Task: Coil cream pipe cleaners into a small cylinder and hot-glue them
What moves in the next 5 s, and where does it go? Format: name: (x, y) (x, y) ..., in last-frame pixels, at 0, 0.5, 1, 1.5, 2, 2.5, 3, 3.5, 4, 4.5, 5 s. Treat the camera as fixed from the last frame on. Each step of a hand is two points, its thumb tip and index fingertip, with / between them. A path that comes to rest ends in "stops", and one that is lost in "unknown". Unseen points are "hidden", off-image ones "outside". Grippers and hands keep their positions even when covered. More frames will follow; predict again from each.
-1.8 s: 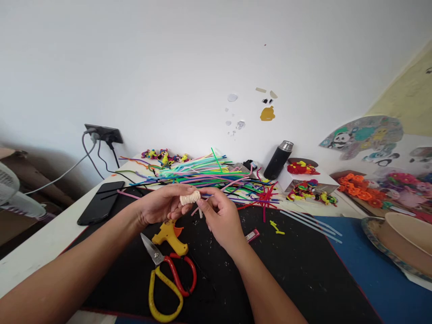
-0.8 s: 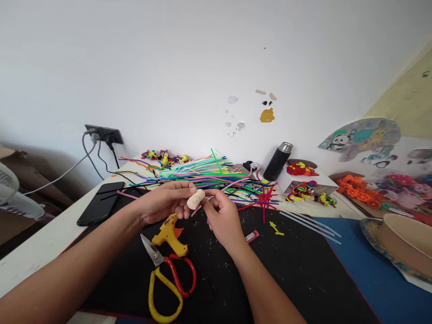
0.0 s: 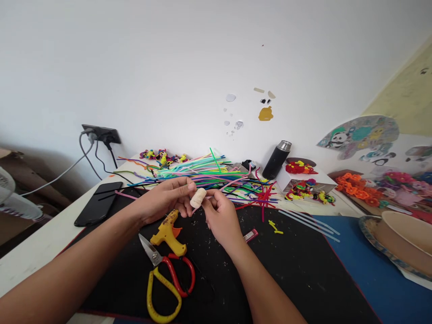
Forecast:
cream pipe cleaner coil: (198, 198) (199, 197) (193, 187) (185, 175) (183, 174) (182, 172) (179, 170) (174, 163) (168, 159) (173, 165) (176, 168)
yellow hot glue gun: (167, 235) (167, 235) (167, 235) (167, 235) (163, 232) (164, 233) (176, 219) stops
scissors with red and yellow handles: (164, 273) (164, 273) (164, 273) (164, 273) (164, 273) (164, 273) (164, 273) (164, 272) (165, 270) (172, 267) (176, 259)
left hand: (198, 186)/(194, 195) (202, 202)/(198, 194) (195, 188)/(192, 184) (183, 174)/(182, 171) (182, 170)/(180, 169) (182, 168)/(181, 169) (179, 169)/(176, 168) (173, 163)/(172, 161) (167, 159)/(166, 157) (177, 169)/(174, 161) (181, 171)/(183, 168)
right hand: (200, 195)/(199, 198) (203, 196)/(200, 197) (202, 196)/(200, 197) (201, 195)/(198, 190) (165, 239)/(170, 226) (160, 262)/(168, 236) (184, 227)/(188, 217) (160, 299)/(166, 269) (165, 291)/(165, 272) (165, 274)/(173, 265) (186, 274)/(179, 267)

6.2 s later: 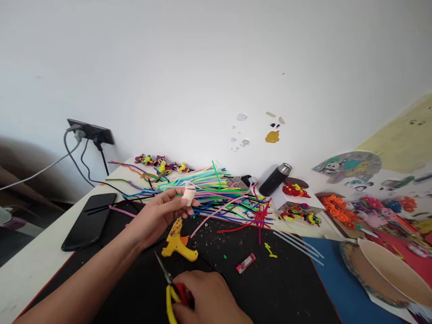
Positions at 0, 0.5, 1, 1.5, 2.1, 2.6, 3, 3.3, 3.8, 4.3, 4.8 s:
cream pipe cleaner coil: (188, 195) (199, 213) (207, 230) (209, 234) (210, 232) (203, 223) (203, 222) (197, 213) (192, 206) (191, 205) (200, 218)
left hand: (191, 200)/(190, 198) (201, 215)/(203, 214) (211, 235)/(214, 228) (212, 240)/(215, 238) (214, 235)/(217, 231) (210, 221)/(210, 221) (209, 221)/(208, 219) (203, 212)/(204, 210) (196, 205)/(196, 201) (196, 204)/(196, 202) (205, 218)/(206, 217)
right hand: (168, 319)/(170, 289) (212, 232)/(210, 225) (214, 219)/(214, 230) (212, 218)/(213, 229) (221, 215)/(222, 228) (213, 223)/(218, 237) (205, 236)/(206, 247) (196, 248)/(198, 259) (202, 246)/(200, 262) (222, 230)/(218, 243) (210, 230)/(204, 241)

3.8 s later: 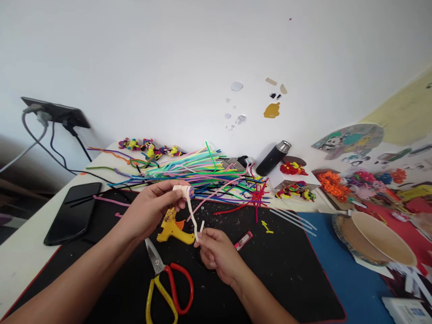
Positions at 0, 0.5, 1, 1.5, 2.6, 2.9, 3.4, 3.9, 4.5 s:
cream pipe cleaner coil: (183, 192) (181, 190) (194, 204) (195, 203) (195, 202) (199, 206) (202, 208) (206, 215) (203, 211)
left hand: (187, 190)/(188, 186) (186, 190)/(188, 187) (198, 204)/(200, 202) (197, 204)/(200, 199) (193, 205)/(201, 197) (193, 210)/(203, 202) (190, 213)/(205, 211) (194, 225)/(207, 218) (199, 213)/(202, 209)
right hand: (197, 231)/(197, 245) (218, 214)/(214, 226) (204, 216)/(199, 225) (197, 225)/(201, 235) (196, 235)/(199, 247) (190, 245)/(193, 256) (192, 250)/(196, 261) (197, 258)/(200, 267) (197, 248)/(199, 259)

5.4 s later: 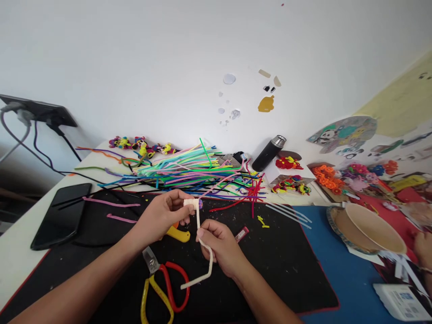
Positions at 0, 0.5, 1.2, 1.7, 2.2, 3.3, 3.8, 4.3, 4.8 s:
cream pipe cleaner coil: (192, 205) (193, 206) (200, 220) (200, 226) (201, 223) (190, 202) (204, 232) (204, 230) (201, 223)
left hand: (200, 209)/(194, 204) (199, 211)/(196, 207) (209, 220)/(202, 223) (208, 225)/(208, 225) (210, 225)/(210, 222) (199, 206)/(198, 198) (201, 238)/(214, 235) (208, 238)/(209, 232) (210, 226)/(212, 218)
right hand: (198, 229)/(200, 240) (198, 227)/(201, 237) (205, 225)/(207, 230) (204, 225)/(203, 229) (205, 222)/(204, 225) (222, 206)/(217, 217) (221, 207)/(210, 220) (216, 213)/(212, 221) (212, 216)/(208, 225)

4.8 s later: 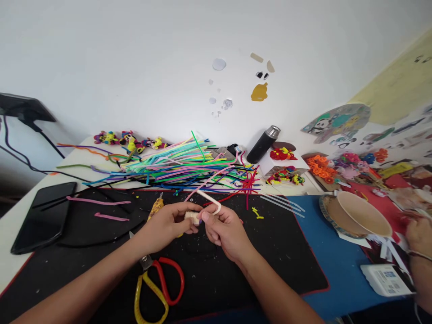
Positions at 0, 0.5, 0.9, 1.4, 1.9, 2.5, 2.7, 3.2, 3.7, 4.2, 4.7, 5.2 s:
cream pipe cleaner coil: (193, 218) (187, 206) (177, 194) (174, 193) (177, 199) (178, 199) (178, 198) (183, 199) (187, 203) (188, 205) (189, 210) (193, 219)
left hand: (202, 220)/(205, 212) (194, 206)/(197, 201) (183, 192)/(185, 188) (183, 191)/(183, 187) (186, 202)/(187, 195) (186, 202)/(189, 193) (187, 199)/(188, 190) (189, 198)/(187, 195) (190, 198)/(187, 206) (190, 197)/(185, 209) (191, 197)/(186, 212) (199, 206)/(187, 223)
right hand: (204, 211)/(200, 220) (191, 224)/(174, 242) (210, 209)/(195, 222) (220, 206)/(207, 209) (210, 208)/(200, 209) (188, 216)/(185, 230) (191, 217)/(187, 231) (190, 218)/(186, 234) (192, 217)/(187, 230) (193, 216)/(188, 230) (194, 218)/(189, 232) (192, 224)/(187, 234)

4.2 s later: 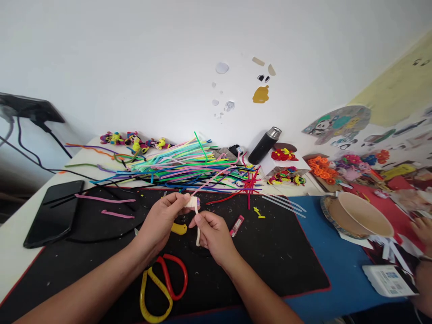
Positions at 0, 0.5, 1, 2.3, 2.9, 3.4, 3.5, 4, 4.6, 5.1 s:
cream pipe cleaner coil: (192, 202) (193, 207) (196, 217) (197, 214) (194, 212) (195, 211) (195, 212) (194, 216) (194, 211) (194, 210)
left hand: (193, 195)/(189, 206) (195, 195)/(189, 210) (202, 204)/(190, 220) (202, 211)/(199, 212) (205, 215)/(203, 212) (204, 206)/(199, 214) (203, 209)/(199, 215) (201, 224)/(199, 222) (199, 216)/(198, 217) (200, 213)/(201, 209)

